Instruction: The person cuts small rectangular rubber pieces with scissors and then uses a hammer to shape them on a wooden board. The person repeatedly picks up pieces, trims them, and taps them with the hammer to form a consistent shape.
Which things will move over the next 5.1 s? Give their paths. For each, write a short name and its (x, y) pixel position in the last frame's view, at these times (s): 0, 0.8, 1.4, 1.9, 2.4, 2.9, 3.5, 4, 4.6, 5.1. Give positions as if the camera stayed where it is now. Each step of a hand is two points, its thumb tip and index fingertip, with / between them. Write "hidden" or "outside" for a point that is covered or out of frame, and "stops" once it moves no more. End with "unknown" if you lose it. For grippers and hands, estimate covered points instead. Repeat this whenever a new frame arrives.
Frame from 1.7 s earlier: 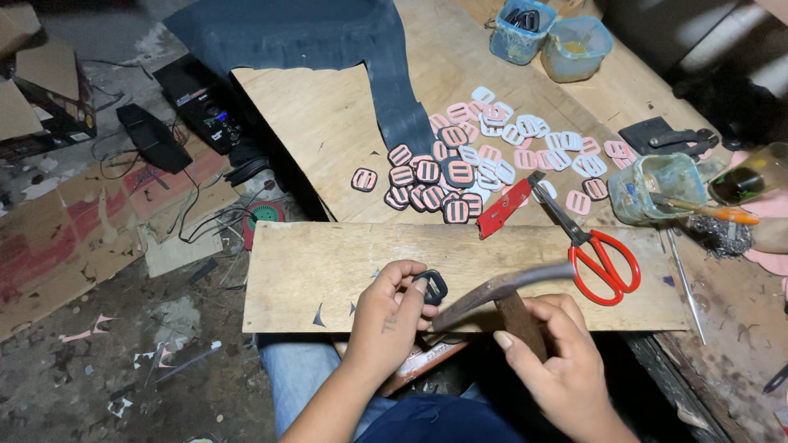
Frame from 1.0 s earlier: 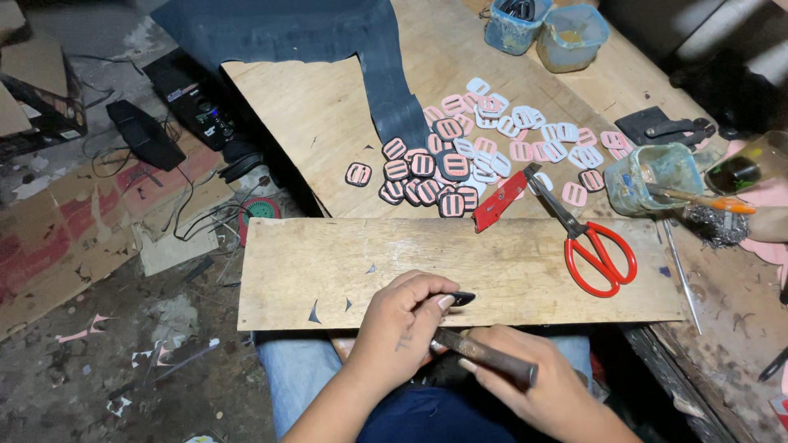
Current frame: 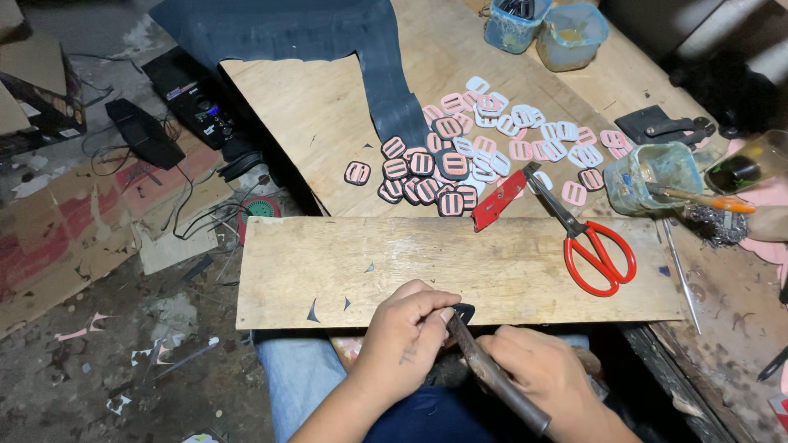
wooden-handled hammer: (502, 379) (500, 375) (502, 380) (510, 307) (483, 318) (492, 315) (500, 324) (485, 314) (473, 313) (521, 303)
black rubber-covered buckle: (458, 315) (446, 320) (442, 306) (430, 290) (432, 292) (433, 301) (438, 307) (437, 312) (432, 320) (435, 302)
left hand: (443, 313)/(455, 302) (440, 324)/(449, 312) (429, 315)/(441, 288) (426, 317)/(423, 298) (430, 313)/(425, 277) (438, 321)/(433, 277) (437, 328)/(434, 299) (441, 345)/(437, 319) (441, 349)/(439, 324) (427, 310)/(424, 295)
right hand: (480, 373)/(478, 354) (478, 373)/(475, 348) (475, 375)/(481, 355) (490, 324)/(493, 298) (477, 335)/(458, 290) (480, 330)/(473, 287) (484, 338)/(482, 298) (466, 324)/(465, 291) (460, 329)/(451, 290) (494, 298)/(490, 258)

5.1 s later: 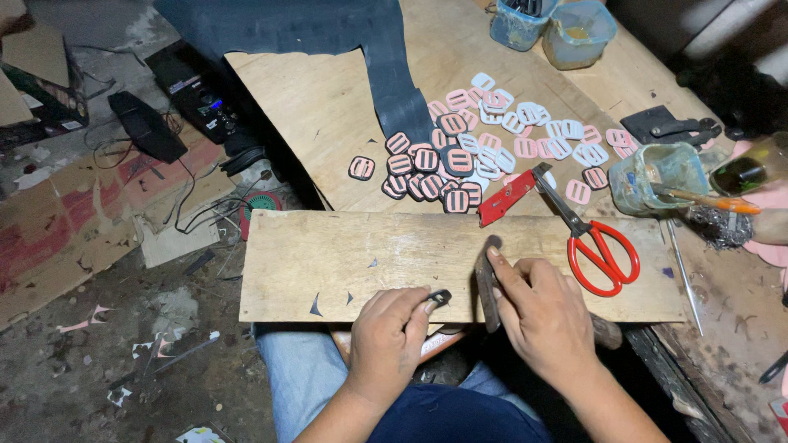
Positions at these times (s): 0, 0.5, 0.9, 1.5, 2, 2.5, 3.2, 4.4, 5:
wooden-handled hammer: (523, 302) (543, 291) (537, 287) (537, 287) (543, 291) (550, 289) stops
red-handled scissors: (582, 231) (582, 231) (582, 231) (582, 231) (582, 231) (574, 232) (507, 325) (481, 344) (477, 345)
black rubber-covered buckle: (437, 299) (438, 281) (472, 228) hidden hidden hidden hidden hidden hidden
black rubber-covered buckle: (399, 164) (399, 164) (399, 164) (399, 164) (399, 164) (405, 194) (425, 253) (424, 267) (424, 262)
left hand: (429, 307)/(426, 292) (429, 283)/(432, 277) (425, 242)/(417, 232) (430, 256)/(417, 251) (400, 197)/(397, 184) (399, 203)/(397, 180) (415, 250)/(407, 241) (408, 261)/(412, 254) (406, 264)/(408, 254)
right hand: (496, 296)/(493, 256) (508, 290)/(501, 261) (473, 218)/(468, 209) (514, 59)/(510, 56) (501, 296)/(511, 270) (565, 254)/(580, 231) (501, 353)/(491, 323) (484, 358)/(467, 364) (477, 359)/(464, 364)

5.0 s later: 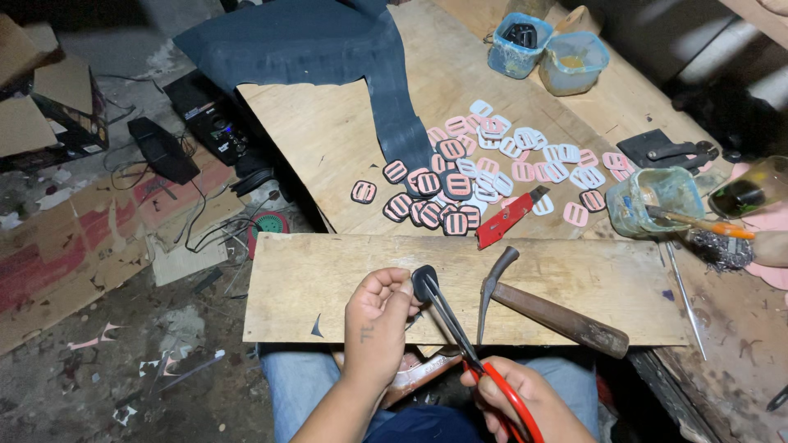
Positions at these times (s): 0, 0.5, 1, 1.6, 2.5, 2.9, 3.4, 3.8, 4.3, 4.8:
red-handled scissors: (478, 367) (471, 370) (470, 374) (467, 375) (466, 378) (473, 376) (481, 377) (481, 374) (479, 372) (478, 379)
black rubber-covered buckle: (424, 283) (420, 289) (418, 291) (416, 294) (418, 299) (419, 298) (418, 307) (418, 306) (419, 292) (412, 304)
left hand: (407, 285)/(409, 275) (405, 287)/(409, 281) (403, 288)/(409, 285) (400, 291)/(406, 287) (404, 293)/(408, 286) (401, 296)/(409, 284) (408, 298)/(416, 291) (407, 296)/(415, 289) (413, 302)/(413, 281) (396, 286)/(409, 294)
right hand: (479, 382)/(466, 387) (476, 387)/(460, 394) (471, 392)/(462, 395) (467, 397)/(456, 394) (471, 398)/(459, 404) (484, 387)/(463, 404) (479, 402)/(485, 404) (486, 401)/(499, 405) (493, 389)/(469, 398) (479, 400)/(470, 399)

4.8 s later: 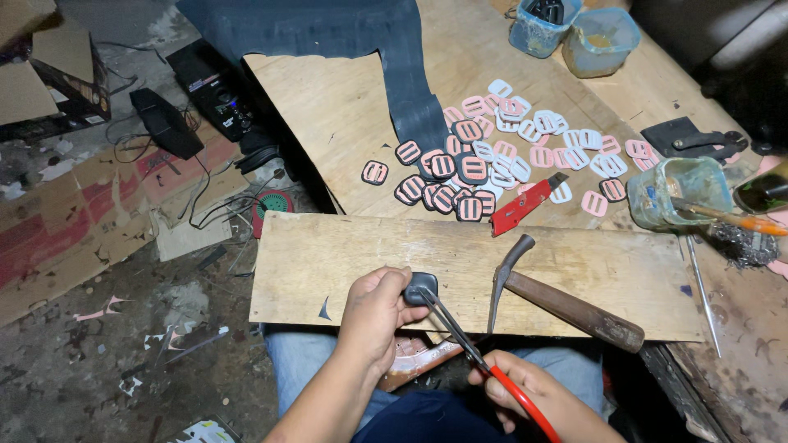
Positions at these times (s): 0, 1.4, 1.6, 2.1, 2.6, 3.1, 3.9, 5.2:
left hand: (405, 271)/(418, 279) (415, 277)/(418, 277) (407, 276)/(415, 281) (411, 278)/(420, 282) (412, 279)/(422, 282) (412, 276)/(419, 276) (412, 275)/(423, 281) (419, 282)/(416, 283)
right hand: (484, 387)/(474, 385) (488, 378)/(470, 386) (495, 380)/(471, 392) (488, 372)/(471, 388) (480, 372)/(467, 385) (487, 375)/(468, 386) (479, 381)/(483, 391) (464, 389)/(467, 380)

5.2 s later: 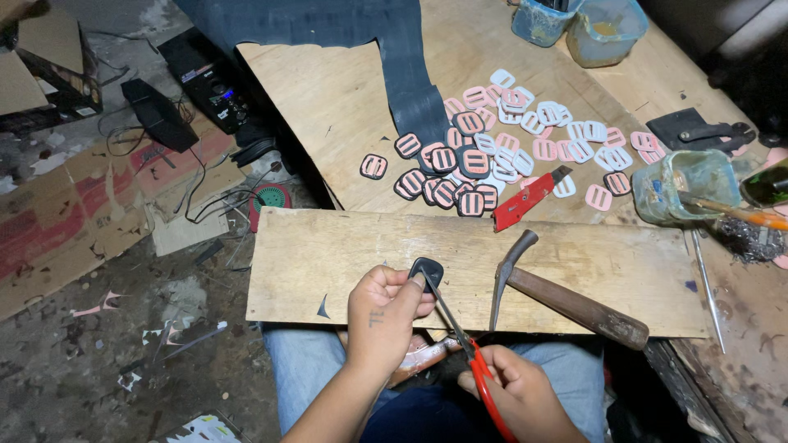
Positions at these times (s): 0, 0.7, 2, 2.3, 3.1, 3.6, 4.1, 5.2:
wooden-handled hammer: (565, 303) (565, 303) (565, 303) (565, 303) (565, 303) (565, 303) (565, 303) (467, 299)
red-handled scissors: (475, 356) (535, 320) (595, 228) stops
black rubber-covered buckle: (426, 274) (417, 272) (462, 311) (470, 321) (467, 315) (466, 314) (468, 322) (421, 276)
left hand: (419, 278)/(415, 279) (412, 276)/(410, 268) (465, 320)/(467, 296) (469, 333)/(474, 304) (457, 324)/(461, 321) (465, 326)/(466, 305) (466, 331)/(471, 303) (424, 292)/(414, 252)
right hand: (464, 384)/(468, 375) (532, 353)/(553, 329) (478, 331)/(477, 312) (487, 340)/(477, 316) (488, 317)/(482, 302) (481, 328)/(486, 315) (487, 336)/(478, 322) (476, 320)/(470, 299)

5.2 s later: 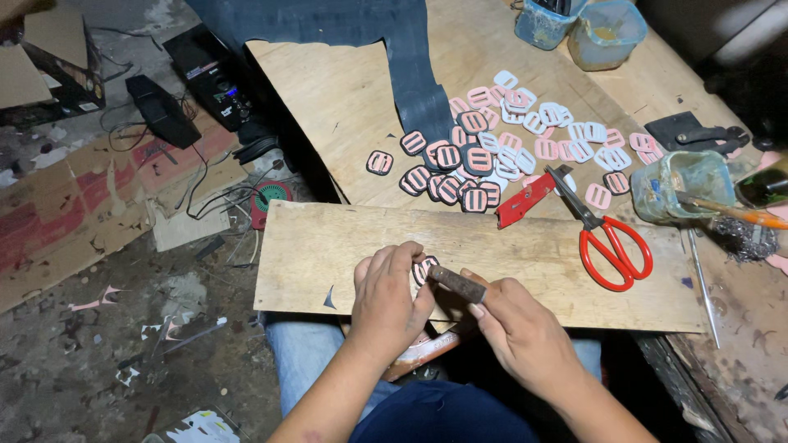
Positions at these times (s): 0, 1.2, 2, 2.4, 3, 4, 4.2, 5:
wooden-handled hammer: (470, 293) (470, 272) (510, 352) (497, 363) (498, 359) (525, 300) (511, 300) (493, 294)
black rubber-covered buckle: (425, 271) (427, 271) (437, 286) (444, 298) (444, 296) (448, 285) stops
left hand: (428, 287)/(418, 247) (430, 288)/(411, 239) (436, 288)/(440, 268) (444, 300)/(450, 282) (432, 296)/(443, 277) (434, 300)/(443, 287) (443, 309)/(443, 291) (451, 314)/(444, 296)
right hand: (478, 314)/(472, 293) (472, 298)/(465, 280) (480, 352)/(493, 334) (476, 368)/(476, 340) (478, 368)/(479, 341) (511, 323)/(522, 301) (491, 318)/(492, 288) (480, 314)/(478, 286)

